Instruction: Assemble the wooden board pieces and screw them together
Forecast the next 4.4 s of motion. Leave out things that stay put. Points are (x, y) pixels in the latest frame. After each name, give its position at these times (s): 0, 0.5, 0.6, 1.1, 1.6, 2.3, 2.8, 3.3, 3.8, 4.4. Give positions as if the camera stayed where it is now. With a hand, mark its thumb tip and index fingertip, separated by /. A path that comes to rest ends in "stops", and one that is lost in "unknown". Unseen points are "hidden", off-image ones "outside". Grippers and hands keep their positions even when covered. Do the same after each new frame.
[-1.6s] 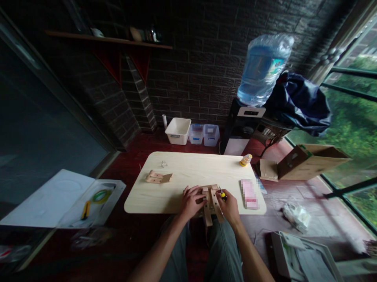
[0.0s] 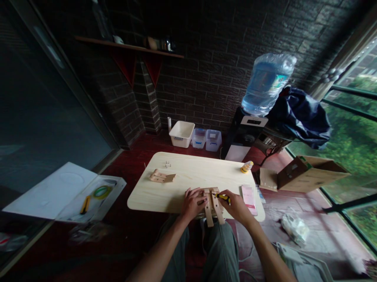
yellow and black screwdriver: (223, 197) (214, 191) (213, 191) (212, 191) (211, 193) (211, 194) (210, 194) (211, 193) (211, 196) (208, 195)
right hand: (221, 200)/(218, 198) (210, 195)/(211, 195) (210, 195)/(210, 196) stops

